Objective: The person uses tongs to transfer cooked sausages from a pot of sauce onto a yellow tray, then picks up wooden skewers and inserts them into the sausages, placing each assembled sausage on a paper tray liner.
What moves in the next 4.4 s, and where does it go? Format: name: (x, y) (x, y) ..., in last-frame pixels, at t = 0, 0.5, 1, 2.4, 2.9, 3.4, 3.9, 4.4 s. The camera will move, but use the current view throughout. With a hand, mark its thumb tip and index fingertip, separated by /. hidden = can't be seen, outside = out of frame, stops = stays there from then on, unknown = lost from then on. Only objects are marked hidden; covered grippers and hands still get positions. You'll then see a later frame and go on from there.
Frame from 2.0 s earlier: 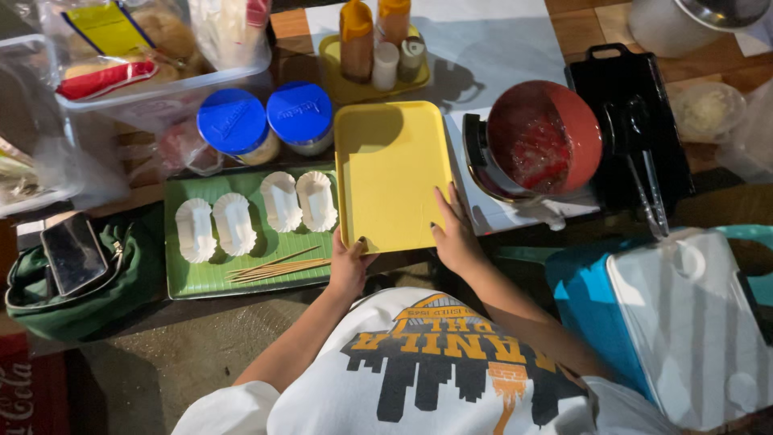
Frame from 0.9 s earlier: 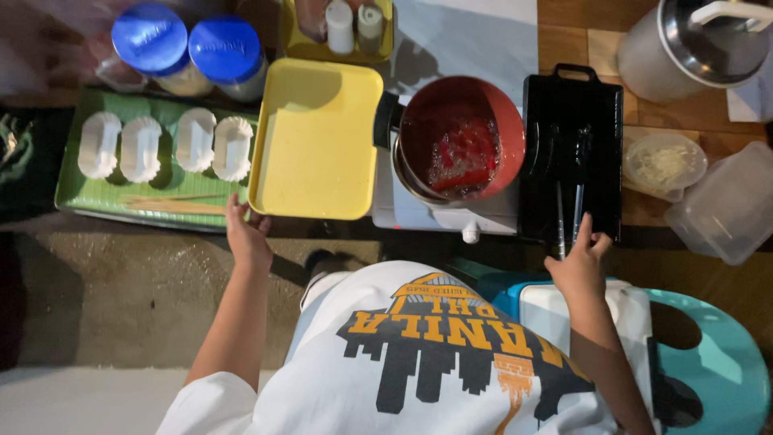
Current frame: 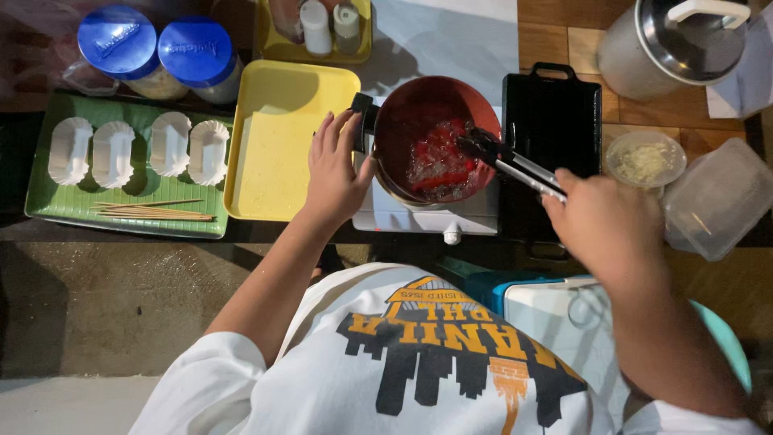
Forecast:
metal tongs with black tips: (513, 163) (511, 157) (522, 180) (491, 146) (514, 185) (516, 184) (499, 199) (469, 176)
red sausage: hidden hidden (467, 135) hidden (452, 130) (458, 124) (483, 123) (450, 86)
left hand: (370, 160)/(356, 117) (363, 164)/(350, 125) (358, 166)/(346, 127) (363, 169)/(348, 129) (361, 169)/(346, 131) (335, 165)/(314, 124) (262, 155)/(245, 113) (238, 174)/(226, 148)
right hand: (548, 199)/(563, 185) (550, 186)/(558, 168) (567, 229)/(574, 203) (530, 158)/(539, 150) (553, 227)/(561, 201) (551, 232)/(562, 206) (513, 251)/(529, 234) (503, 242)/(522, 218)

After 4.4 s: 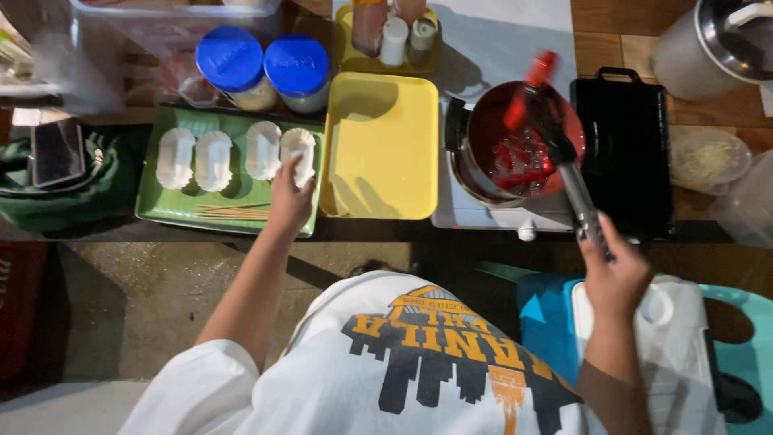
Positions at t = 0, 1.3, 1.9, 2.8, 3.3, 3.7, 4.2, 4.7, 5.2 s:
metal tongs with black tips: (568, 169) (560, 110) (566, 167) (566, 186) (509, 166) (422, 171) (423, 166) (578, 163) (568, 168)
red sausage: (530, 89) (362, 147) stops
red sausage: hidden hidden hidden (519, 123) (446, 110) (378, 142) stops
left hand: (312, 179)/(302, 155) (316, 184)/(311, 165) (407, 170)/(396, 132) (427, 173)/(420, 134) (320, 160)/(307, 133) (320, 168)/(313, 149) (311, 164)/(304, 145) (294, 172)/(294, 157) (296, 181)/(293, 164)
right hand: (582, 236)/(600, 213) (601, 139)/(611, 119) (600, 198)/(602, 179) (596, 244)/(608, 222) (548, 221)/(555, 197) (450, 203)/(457, 184) (455, 197)/(461, 178) (613, 199)/(623, 171) (607, 200)/(614, 181)

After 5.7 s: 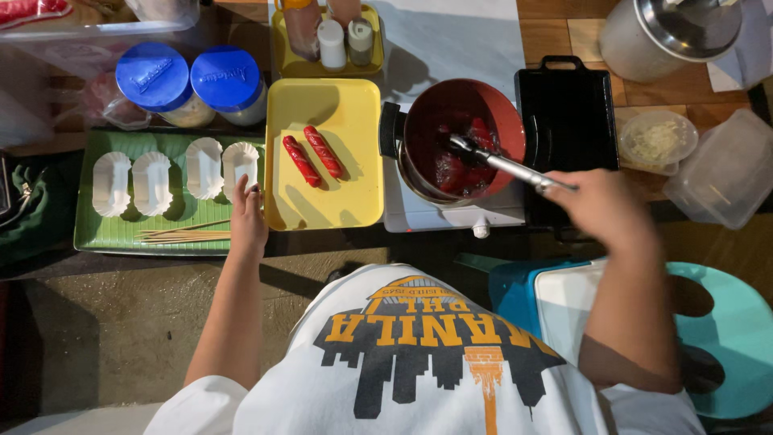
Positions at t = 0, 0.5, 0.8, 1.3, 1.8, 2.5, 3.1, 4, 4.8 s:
metal tongs with black tips: (507, 164) (516, 175) (506, 190) (411, 166) (322, 180) (447, 120) (508, 167) (515, 176) (511, 174)
red sausage: hidden (463, 133) (462, 133) (340, 122) (287, 174) (279, 177) stops
red sausage: hidden hidden hidden hidden hidden hidden hidden (462, 130) (473, 115)
left hand: (252, 193)/(246, 175) (251, 187)/(244, 169) (251, 184)/(244, 163) (271, 177)/(269, 157) (256, 180)/(270, 168) (244, 192)/(257, 176) (234, 200)/(237, 184) (237, 191)/(235, 169) (229, 180)/(230, 158)
right hand: (551, 194)/(552, 180) (560, 227)/(562, 203) (527, 241)/(540, 221) (451, 219)/(457, 190) (350, 204)/(366, 199) (479, 167)/(492, 143) (542, 194)/(544, 175) (547, 224)/(552, 202) (523, 230)/(536, 211)

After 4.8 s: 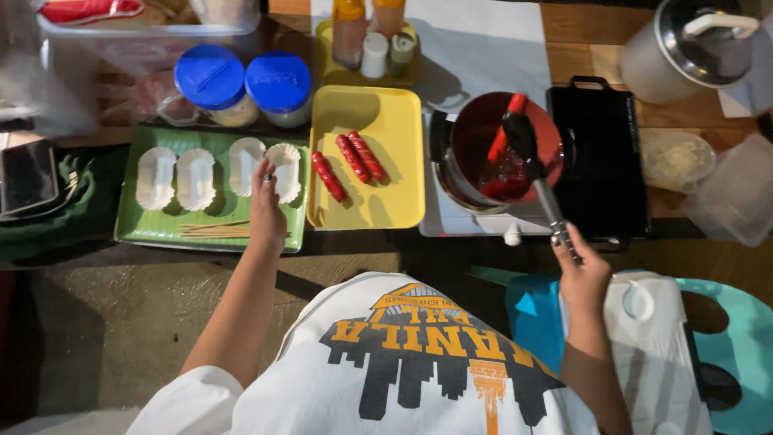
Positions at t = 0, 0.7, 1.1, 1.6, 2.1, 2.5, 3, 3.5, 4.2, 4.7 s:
metal tongs with black tips: (541, 185) (371, 170) (397, 152) (528, 169) (565, 150) (536, 131) (557, 140) (561, 166) (548, 109) (554, 113)
red sausage: (507, 128) (343, 171) stops
red sausage: hidden hidden hidden hidden hidden hidden (477, 155) (486, 134) hidden hidden
left hand: (266, 180)/(267, 159) (291, 180)/(301, 168) (283, 181)/(295, 170) (260, 203)/(268, 189) (250, 213)/(253, 197) (249, 219)/(249, 203) (252, 230)/(250, 213) (266, 199)/(269, 181) (327, 198)/(326, 169) (399, 194)/(393, 166)
right hand: (552, 239)/(565, 221) (405, 186)/(409, 180) (438, 178)/(445, 168) (563, 193)/(565, 172) (606, 171)/(608, 150) (591, 108)/(562, 113) (621, 140)/(606, 128) (618, 185)/(606, 165) (596, 115)/(586, 88) (620, 111)/(603, 91)

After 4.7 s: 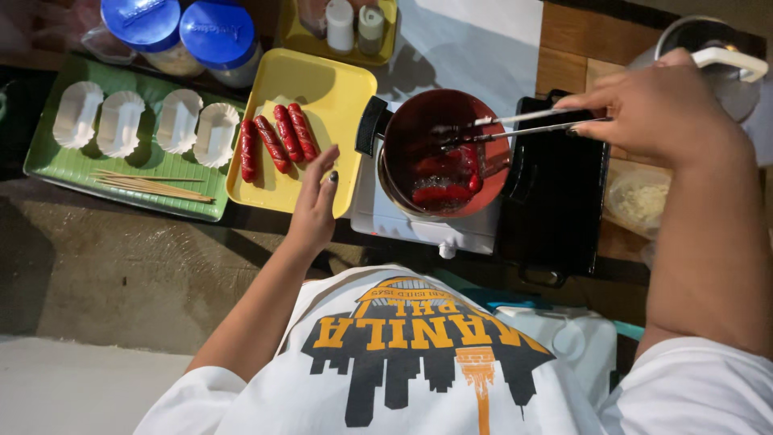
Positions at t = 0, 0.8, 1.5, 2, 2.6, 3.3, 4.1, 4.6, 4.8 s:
metal tongs with black tips: (517, 126) (514, 140) (508, 135) (518, 192) (496, 181) (523, 144) (507, 180) (421, 153) (364, 156)
red sausage: hidden hidden hidden (446, 147) hidden hidden (444, 142) (359, 111) (331, 127)
left hand: (333, 181)/(335, 150) (315, 179)/(320, 150) (296, 181)/(302, 150) (290, 171)/(298, 143) (289, 152)/(304, 128) (263, 162)/(278, 139) (248, 162)/(264, 136) (223, 160)/(238, 135) (222, 162)/(235, 135)
right hand: (583, 137)/(572, 111) (556, 146)/(546, 127) (572, 143)/(562, 126) (570, 234)/(566, 211) (534, 224)/(541, 199) (572, 175)/(579, 156) (548, 222)/(553, 198) (463, 203)/(473, 176) (390, 193)/(404, 189)

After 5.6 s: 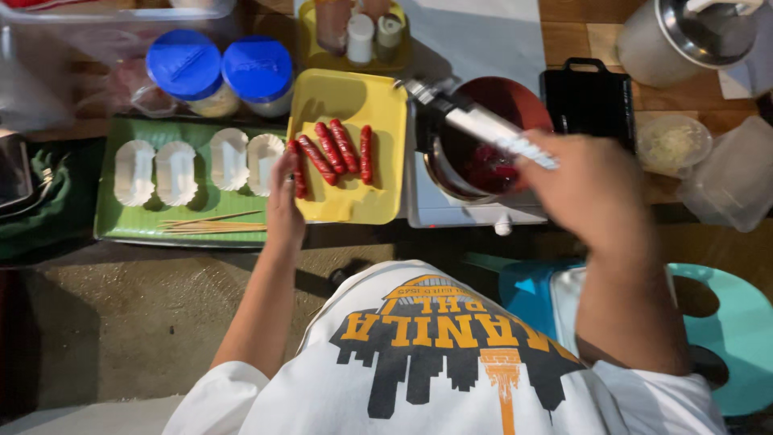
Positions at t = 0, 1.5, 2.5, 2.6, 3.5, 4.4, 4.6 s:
metal tongs with black tips: (477, 122) (534, 115) (556, 162) (546, 172) (427, 168) (450, 152) (558, 128)
red sausage: hidden hidden (482, 117) (484, 117) (391, 146) (384, 153) (384, 153)
left hand: (288, 179)/(287, 154) (295, 205)/(290, 169) (273, 191)/(263, 158) (262, 184)/(253, 151) (279, 168)/(286, 152) (258, 175)/(257, 156) (254, 181)/(243, 161)
right hand: (521, 162)/(525, 139) (585, 130)/(573, 104) (603, 202)/(600, 171) (587, 223)/(590, 197) (456, 193)/(467, 193) (501, 170)/(512, 173) (613, 150)/(619, 119)

